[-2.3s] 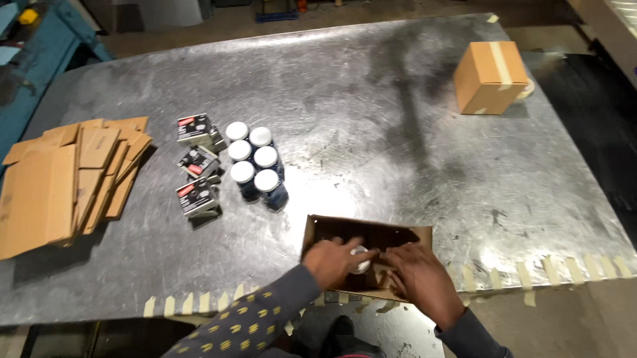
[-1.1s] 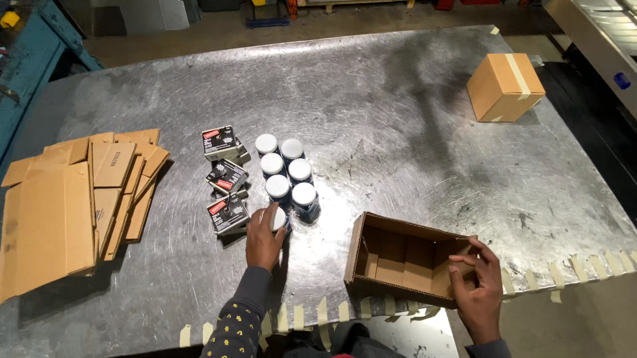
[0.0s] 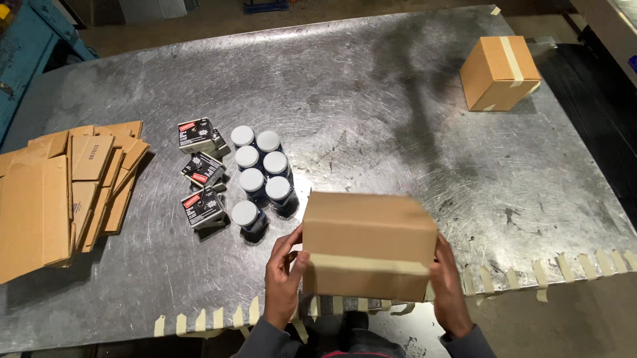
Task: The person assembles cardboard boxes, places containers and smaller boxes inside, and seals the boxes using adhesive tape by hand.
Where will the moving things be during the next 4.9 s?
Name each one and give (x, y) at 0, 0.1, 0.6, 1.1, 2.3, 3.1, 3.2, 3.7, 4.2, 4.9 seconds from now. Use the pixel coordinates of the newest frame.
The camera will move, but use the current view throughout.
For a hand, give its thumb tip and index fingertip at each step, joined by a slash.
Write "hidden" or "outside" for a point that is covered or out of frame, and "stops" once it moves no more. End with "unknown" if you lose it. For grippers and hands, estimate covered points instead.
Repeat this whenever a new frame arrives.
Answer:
long brown cardboard box: (368, 247) (365, 249) (357, 222) (353, 222) (350, 226) (359, 223) (358, 223) (354, 222) stops
strip of masking tape: (368, 265) (367, 251) (362, 217) (347, 216) (338, 220) (380, 216) (381, 216) (382, 216) (402, 208) (477, 200)
left hand: (304, 251)/(301, 224) (316, 251)/(306, 225) (311, 216)/(308, 212) (306, 211)/(309, 206) (302, 225)/(311, 213) (314, 222)/(315, 221) (316, 220)/(315, 223) (328, 233)/(321, 210) (337, 235)/(336, 218) (365, 248)/(356, 221)
right hand: (436, 264)/(426, 232) (411, 254)/(416, 226) (400, 232)/(418, 214) (387, 226)/(384, 208) (356, 219)/(365, 217) (325, 224)/(323, 211) (326, 222)/(321, 213) (330, 219)/(330, 219) (436, 194)/(416, 188) (543, 204)/(482, 200)

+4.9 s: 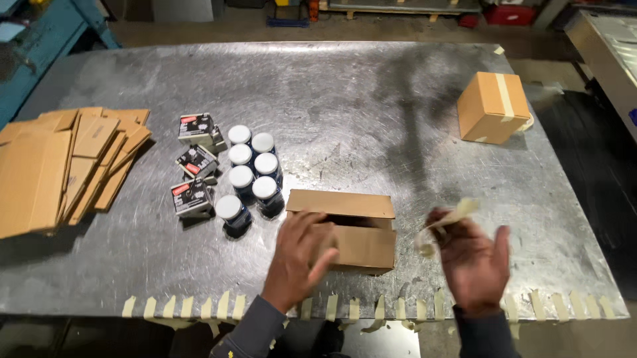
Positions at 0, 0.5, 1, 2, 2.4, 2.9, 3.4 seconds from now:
long brown cardboard box: (343, 231) (375, 208) stops
strip of masking tape: (448, 219) (267, 273) (153, 349) (125, 340) (128, 342) (137, 311) (137, 311)
left hand: (336, 252)/(331, 225) (258, 298)/(266, 293) outside outside outside outside outside
right hand: (507, 228)/(450, 218) (272, 270)/(273, 263) (147, 317)/(151, 315) (113, 311)/(131, 294) (108, 298)/(124, 273) (185, 295)/(190, 291) (321, 316)/(316, 301)

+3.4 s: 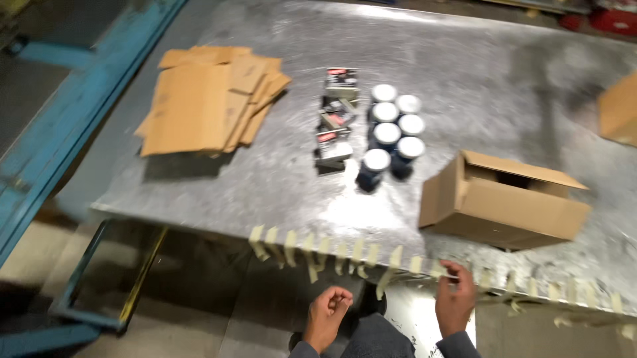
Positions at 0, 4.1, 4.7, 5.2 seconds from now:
left hand: (349, 297)/(352, 297) (417, 253)/(412, 265) (512, 216)/(512, 223) (584, 170)/(574, 173)
right hand: (446, 277)/(443, 263) (445, 349)/(439, 328) outside/(633, 326) outside

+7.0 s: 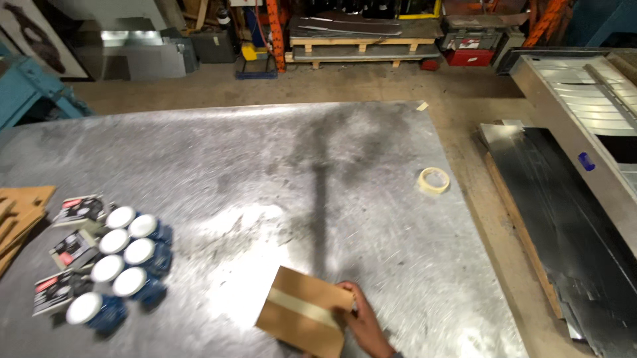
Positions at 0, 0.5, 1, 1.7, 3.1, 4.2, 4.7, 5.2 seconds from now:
small brown cardboard box: (305, 311) (286, 339) (282, 342) (279, 350) (278, 349) (277, 347) (279, 348) (279, 355)
strip of masking tape: (303, 307) (279, 337) (277, 339) (249, 347) (261, 349) (329, 341) (380, 338) outside
right hand: (334, 307)/(337, 288) (319, 322)/(322, 300) (313, 323)/(326, 292) (262, 351)/(262, 336) (252, 349)/(249, 342) (357, 344)/(352, 340) (425, 347)/(418, 336) outside/(441, 357)

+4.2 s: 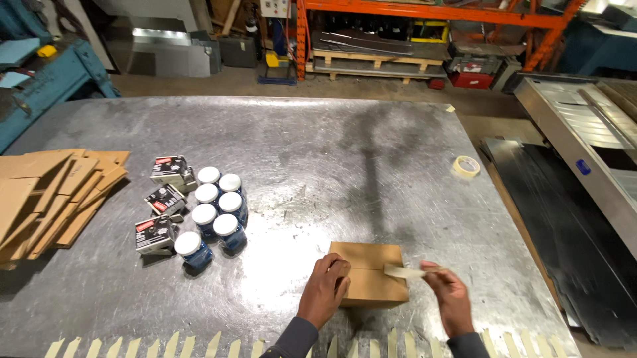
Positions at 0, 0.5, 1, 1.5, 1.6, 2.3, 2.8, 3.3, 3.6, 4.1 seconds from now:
strip of masking tape: (408, 272) (444, 277) (499, 289) (325, 350) outside outside outside outside outside outside
left hand: (348, 278)/(348, 268) (344, 279)/(346, 266) (355, 291)/(349, 267) outside outside outside outside outside outside outside
right hand: (430, 276)/(426, 273) (484, 282)/(474, 276) (498, 293)/(494, 292) outside/(322, 349) outside/(290, 353) outside (39, 357)/outside (53, 353)/(53, 348) (39, 355)/(51, 335) (40, 342)/(50, 326)

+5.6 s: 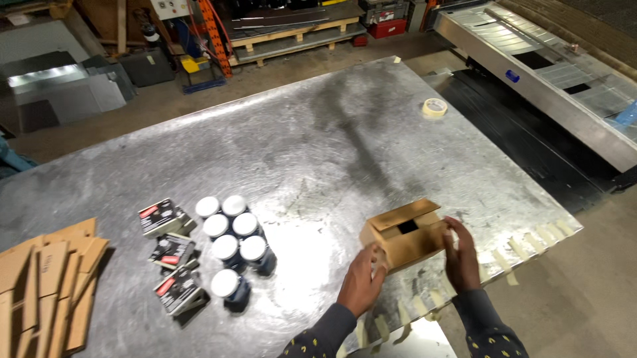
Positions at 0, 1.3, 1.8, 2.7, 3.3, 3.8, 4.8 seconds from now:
small brown cardboard box: (405, 237) (420, 264) (407, 265) (386, 235) (386, 235) (386, 235) (394, 241)
blue jar with white lid: hidden (403, 260) (390, 272) (319, 262) (259, 275) (256, 279) (256, 279)
left hand: (382, 263)/(379, 244) (410, 292)/(390, 232) (403, 290)/(377, 240) (331, 280)/(307, 251) (272, 279)/(248, 262) (312, 286)/(293, 264) (365, 257)/(345, 246)
right hand: (446, 233)/(443, 220) (411, 280)/(405, 247) (388, 288)/(381, 255) (333, 282)/(322, 243) (377, 262)/(372, 249) (446, 232)/(441, 223) (417, 233)/(412, 212)

